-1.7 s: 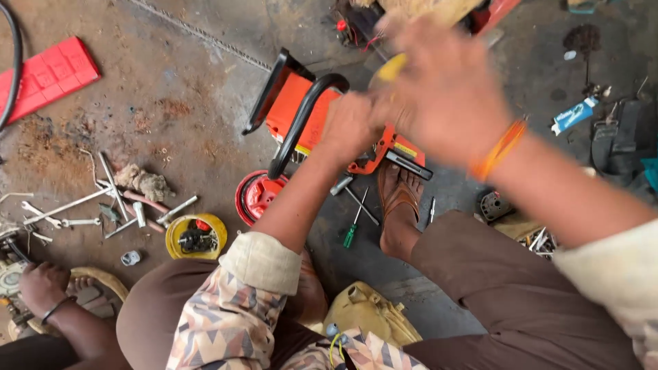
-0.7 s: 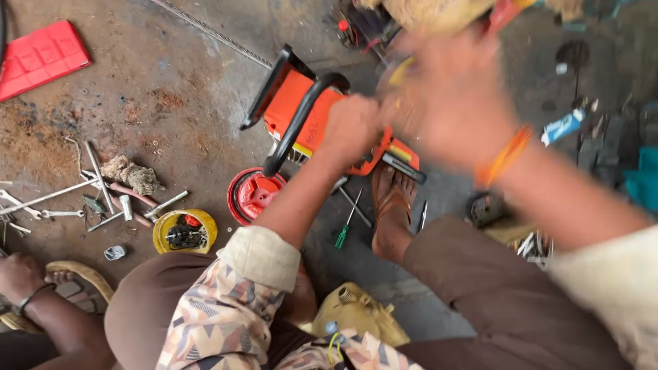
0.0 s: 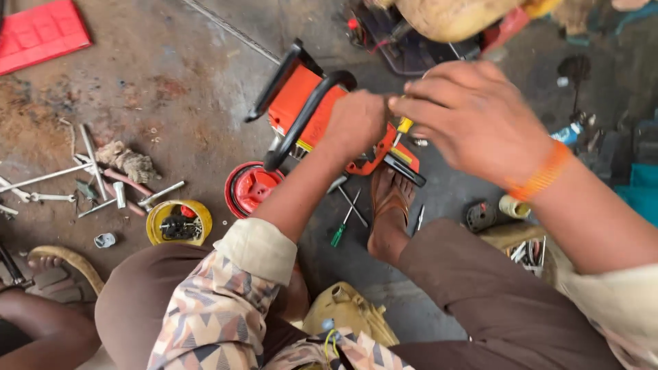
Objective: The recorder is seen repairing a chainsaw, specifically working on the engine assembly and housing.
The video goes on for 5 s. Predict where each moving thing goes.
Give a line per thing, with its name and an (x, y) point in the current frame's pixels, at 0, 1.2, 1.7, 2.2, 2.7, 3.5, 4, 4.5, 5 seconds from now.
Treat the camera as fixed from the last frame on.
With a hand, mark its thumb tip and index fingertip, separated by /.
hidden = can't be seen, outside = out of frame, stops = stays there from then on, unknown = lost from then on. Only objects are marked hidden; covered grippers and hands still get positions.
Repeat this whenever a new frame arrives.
yellow and black screwdriver: (408, 118) (407, 102) (410, 92) (405, 92) (396, 100) (415, 102) (398, 105) (398, 89) (404, 127)
left hand: (387, 118)/(388, 115) (387, 121)/(394, 115) (388, 119)/(394, 113) (395, 115)/(394, 107) (391, 121)/(388, 114) (390, 116)/(389, 118) (387, 112)/(385, 114) (369, 81)/(363, 56) (267, 144)/(270, 138)
right hand: (426, 137)/(397, 106) (416, 86)/(427, 82) (426, 83)/(432, 78) (419, 78)/(442, 81) (395, 124)/(385, 74) (408, 128)/(416, 91) (423, 95)/(392, 69) (412, 99)/(404, 90) (414, 148)/(400, 116)

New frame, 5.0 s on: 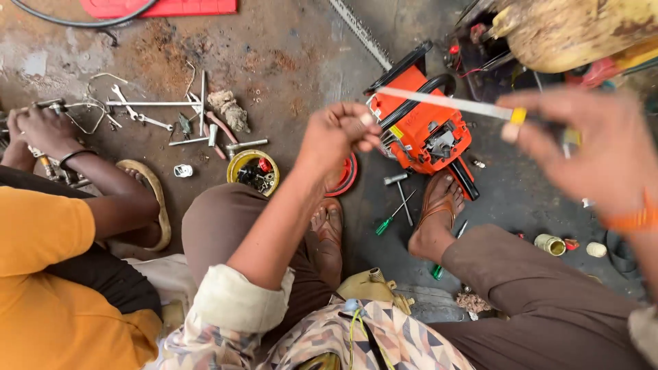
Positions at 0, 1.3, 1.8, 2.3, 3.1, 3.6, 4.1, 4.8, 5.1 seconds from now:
orange chainsaw: (419, 118) (419, 118) (395, 112) (397, 115) (389, 124) (395, 117) (404, 120) (406, 110) (413, 114)
yellow and black screwdriver: (509, 114) (412, 137) (406, 104) (402, 93) (425, 79) (414, 81) (398, 84) (403, 74) (409, 77)
left hand: (366, 114)/(368, 110) (350, 111)/(349, 111) (370, 115)/(376, 107) (370, 121)/(373, 111) (399, 112)/(395, 100) (400, 111)/(402, 96) (400, 113)/(401, 102) (392, 98)/(393, 100) (391, 102)/(394, 100)
right hand: (513, 132)/(506, 105) (423, 154)/(413, 130) (421, 111)/(409, 96) (415, 95)/(401, 86) (421, 92)/(422, 62) unknown

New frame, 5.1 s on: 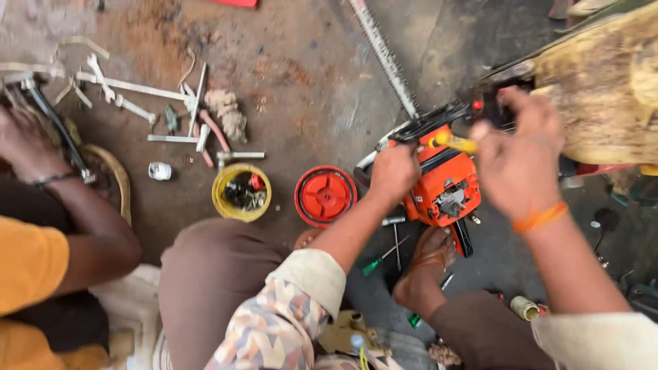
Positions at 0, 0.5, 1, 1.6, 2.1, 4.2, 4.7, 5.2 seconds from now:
orange chainsaw: (440, 173) (445, 180) (445, 182) (438, 185) (450, 184) (407, 166) (405, 166) (414, 167)
yellow and black screwdriver: (452, 142) (454, 149) (438, 156) (438, 154) (439, 157) hidden hidden (439, 129)
left hand: (415, 148)/(417, 146) (416, 154)/(417, 152) (412, 155)/(418, 145) (415, 154)/(414, 149) (418, 159)/(419, 150) (419, 154)/(417, 144) (405, 141)/(406, 139) (415, 144)/(416, 138)
right hand: (458, 146)/(463, 145) (453, 148)/(460, 129) (448, 153)/(450, 126) (456, 159)/(466, 153) (466, 149)/(458, 134) unknown

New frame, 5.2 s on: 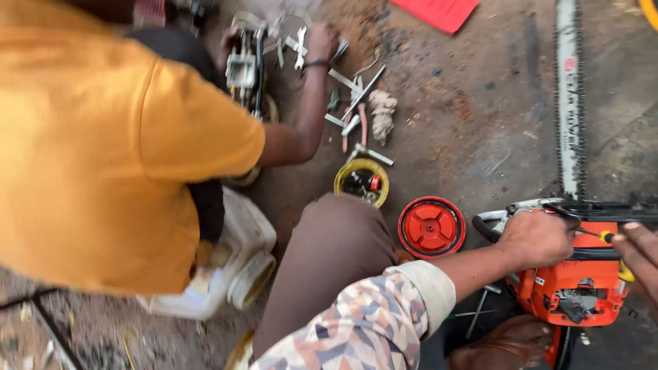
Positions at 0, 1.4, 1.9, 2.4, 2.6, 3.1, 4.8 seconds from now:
orange chainsaw: (574, 262) (580, 267) (576, 263) (575, 272) (580, 275) (576, 264) (590, 258)
yellow and black screwdriver: (609, 238) (618, 235) (638, 238) (603, 239) (607, 240) (617, 245) hidden
left hand: (572, 239)/(572, 234) (575, 239)/(580, 232) (581, 241)/(578, 239) (587, 243)/(586, 239) (579, 253)/(582, 246) (582, 246)/(584, 237) (586, 263)/(565, 224)
right hand: (608, 268)/(611, 239) (612, 232)/(629, 254) (600, 220)/(586, 217) (613, 249)/(605, 232) (614, 259)/(596, 235) (609, 254)/(612, 240) unknown

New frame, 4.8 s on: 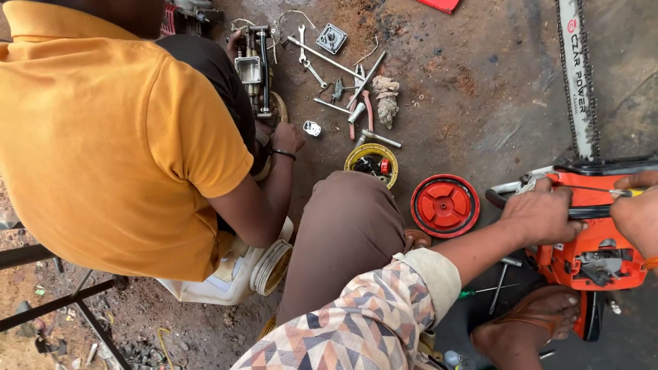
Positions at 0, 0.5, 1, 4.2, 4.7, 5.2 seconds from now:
orange chainsaw: (588, 226) (589, 225) (587, 222) (570, 255) stops
dirty beige rag: (387, 100) (387, 100) (387, 100) (376, 109) outside outside
left hand: (584, 231)/(562, 195) (586, 229)/(567, 196) (566, 225)/(565, 195) (380, 122)/(376, 120) (656, 274)/(648, 258) outside

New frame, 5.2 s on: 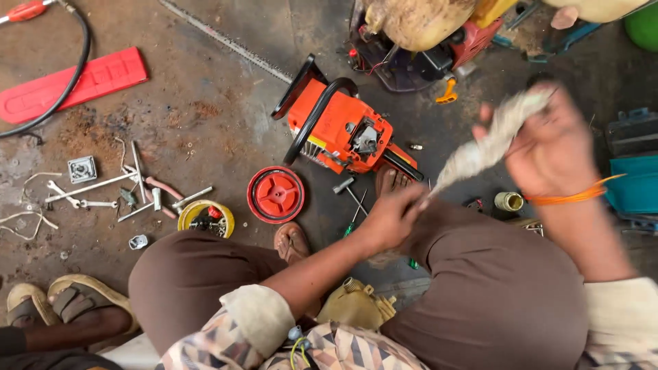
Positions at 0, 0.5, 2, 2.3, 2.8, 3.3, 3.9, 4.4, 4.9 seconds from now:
dirty beige rag: (485, 144) (443, 184) (346, 215) stops
left hand: (424, 204)/(427, 195) (359, 256)/(361, 255) (312, 116)/(306, 106) (250, 155)/(240, 139) (145, 287)/(113, 277) (141, 281)/(111, 269) stops
right hand: (527, 117)/(531, 100) (468, 146)/(468, 140) (370, 129)/(367, 117) (365, 126)/(363, 115) (358, 123)/(359, 114) (353, 124)/(361, 119) (353, 129)/(359, 117) (350, 124)/(357, 123) (348, 125)/(360, 123)

